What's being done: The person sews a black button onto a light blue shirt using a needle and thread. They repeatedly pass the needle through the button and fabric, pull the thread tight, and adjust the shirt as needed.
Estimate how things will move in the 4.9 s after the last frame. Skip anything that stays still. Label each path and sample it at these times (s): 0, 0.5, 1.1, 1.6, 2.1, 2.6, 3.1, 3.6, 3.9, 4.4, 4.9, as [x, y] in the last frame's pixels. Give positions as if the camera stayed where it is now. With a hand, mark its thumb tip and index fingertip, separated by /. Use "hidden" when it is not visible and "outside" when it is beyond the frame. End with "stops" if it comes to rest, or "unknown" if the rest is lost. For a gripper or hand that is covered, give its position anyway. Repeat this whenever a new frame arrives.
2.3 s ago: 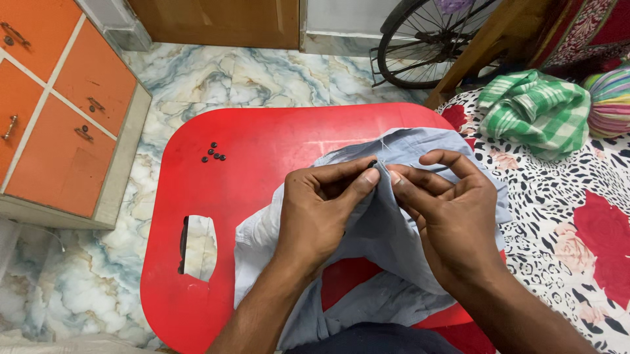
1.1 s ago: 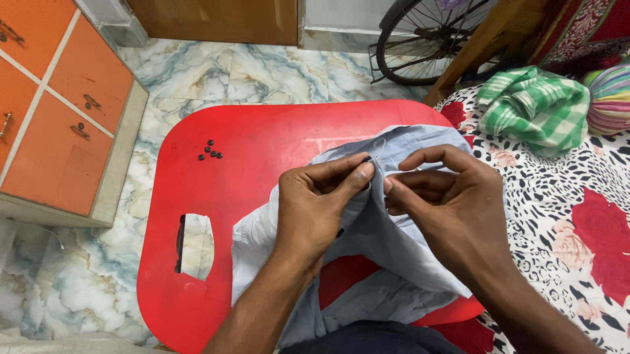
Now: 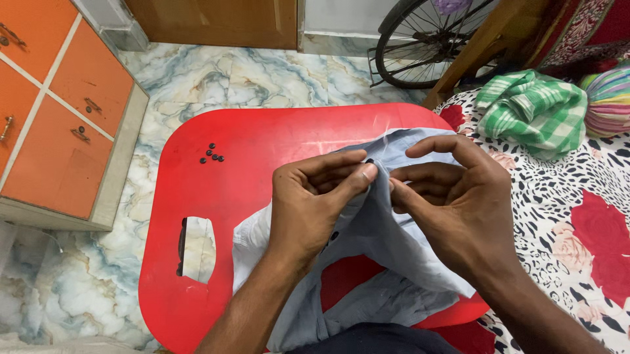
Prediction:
black button: [369, 161] [378, 165] [385, 181] [396, 174] [384, 168] [379, 170] [378, 174] [376, 178] [349, 171] [342, 177] [359, 171]
needle with white thread: [387, 175] [395, 172] [394, 174] [400, 168] [392, 162] [380, 166] [391, 163] [392, 158] [530, 82] [585, 85] [379, 177]
left hand: [370, 172]/[369, 158] [380, 179]/[379, 166] [374, 178]/[383, 159] [385, 182]/[392, 163] [380, 172]/[377, 156] [377, 172]/[365, 157] [390, 167]/[375, 158] [374, 175]/[359, 164] [346, 173]/[335, 165] [341, 178]/[334, 168] [357, 177]/[346, 162]
right hand: [391, 183]/[410, 155] [406, 177]/[432, 157] [405, 177]/[427, 164] [409, 174]/[427, 161] [409, 167]/[413, 151] [388, 171]/[389, 163] [402, 162]/[402, 153] [399, 157]/[399, 152] [540, 83]/[531, 87] [605, 90]/[597, 87] [392, 185]/[385, 179]

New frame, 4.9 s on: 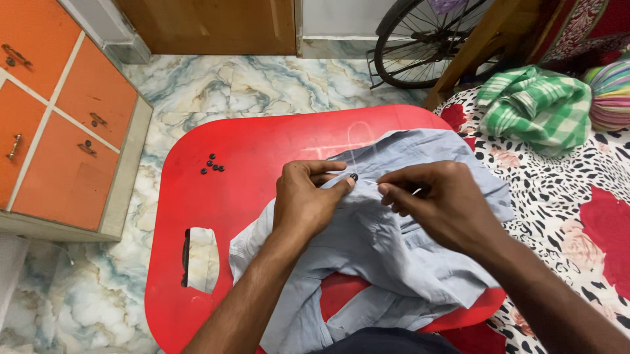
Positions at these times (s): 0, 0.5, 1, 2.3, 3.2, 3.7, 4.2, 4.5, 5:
light blue shirt: [370, 238] [368, 239] [367, 239] [373, 244] [369, 246] [388, 242] [371, 254] [373, 242] [373, 242]
black button: [353, 177] [353, 177] [354, 179] [370, 184] [382, 237] [388, 268] [388, 230] [364, 189] [356, 186]
needle with white thread: [373, 182] [363, 181] [363, 183] [371, 182] [364, 179] [408, 133] [425, 132] [367, 176] [365, 177]
left hand: [351, 183]/[341, 169] [350, 182]/[341, 164] [350, 185]/[343, 163] [361, 189]/[363, 185] [354, 206]/[361, 197] [374, 274]/[383, 260] [376, 236]/[382, 225] [359, 195]/[359, 186] [351, 188]/[352, 178]
right hand: [386, 190]/[379, 183] [374, 190]/[371, 186] [375, 191]/[368, 186] [366, 192]/[361, 202] [365, 172]/[370, 179] [411, 130]/[394, 139] [424, 130]/[418, 136] [375, 182]/[369, 182] [374, 192]/[363, 183]

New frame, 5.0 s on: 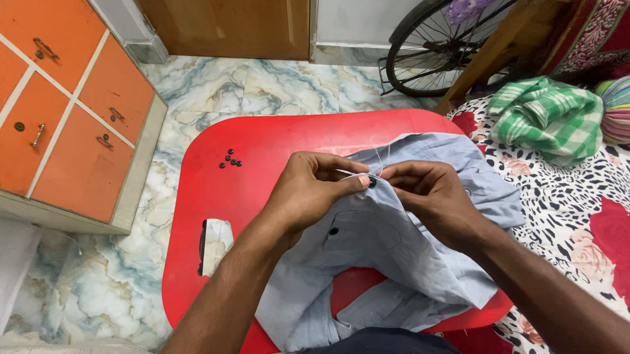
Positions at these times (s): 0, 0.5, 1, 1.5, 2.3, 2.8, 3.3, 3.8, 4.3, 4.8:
black button: [371, 182] [369, 178] [367, 179] [363, 177] [368, 175] [370, 176] [374, 175] [368, 185] [340, 183] [360, 172]
needle with white thread: [379, 175] [382, 176] [381, 177] [376, 175] [379, 171] [376, 170] [374, 169] [401, 146] [570, 64] [376, 176]
left hand: [366, 184]/[367, 174] [362, 181]/[365, 173] [359, 181]/[364, 178] [351, 180]/[360, 177] [357, 177]/[362, 173] [362, 178]/[364, 172] [370, 172]/[365, 163] [363, 183]/[358, 172] [338, 184]/[331, 175] [355, 173]/[347, 164]
right hand: [387, 189]/[377, 181] [388, 191]/[382, 172] [386, 188]/[391, 171] [384, 188]/[394, 167] [384, 183]/[384, 165] [388, 175]/[399, 154] [379, 174]/[377, 165] [411, 144]/[413, 144] [581, 66]/[565, 86] [387, 183]/[386, 177]

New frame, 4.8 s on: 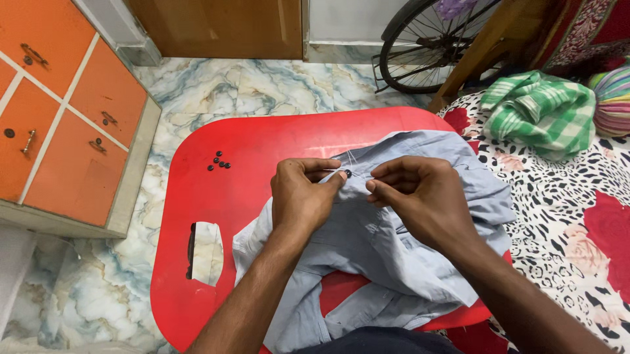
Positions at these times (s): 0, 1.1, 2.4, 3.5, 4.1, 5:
light blue shirt: [372, 238] [367, 237] [368, 250] [385, 264] [392, 245] [399, 255]
black button: [348, 174] [347, 179] hidden [394, 245] [389, 189] hidden
needle with white thread: [363, 178] [356, 180] [369, 183] [440, 128] [448, 136] [399, 181]
left hand: [342, 175]/[335, 166] [346, 178]/[348, 174] [356, 198]/[362, 192] [380, 250]/[387, 242] [383, 198]/[393, 156] [362, 200]/[368, 194]
right hand: [374, 185]/[374, 179] [363, 183]/[380, 158] [370, 181]/[370, 182] [443, 123]/[423, 129] [453, 136]/[445, 140] [407, 173]/[396, 178]

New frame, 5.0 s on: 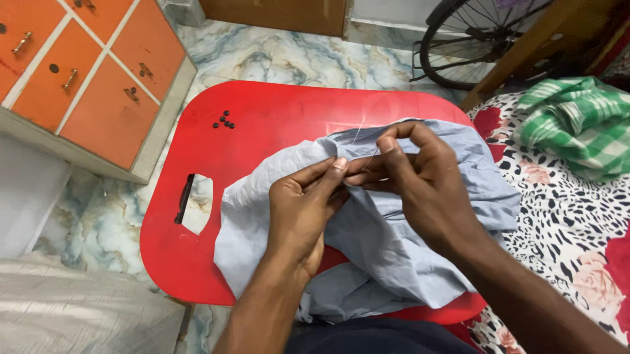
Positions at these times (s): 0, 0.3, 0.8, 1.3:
light blue shirt: [366, 224] [343, 216] [293, 208] [289, 205]
needle with white thread: [377, 149] [350, 150] [344, 150] [295, 154]
left hand: [339, 164]/[349, 161] [312, 157]/[327, 155] [271, 147]/[289, 146] [269, 139]/[289, 141]
right hand: [385, 142]/[376, 147] [360, 151]/[356, 147] [344, 144]/[349, 127] [302, 162]/[307, 153]

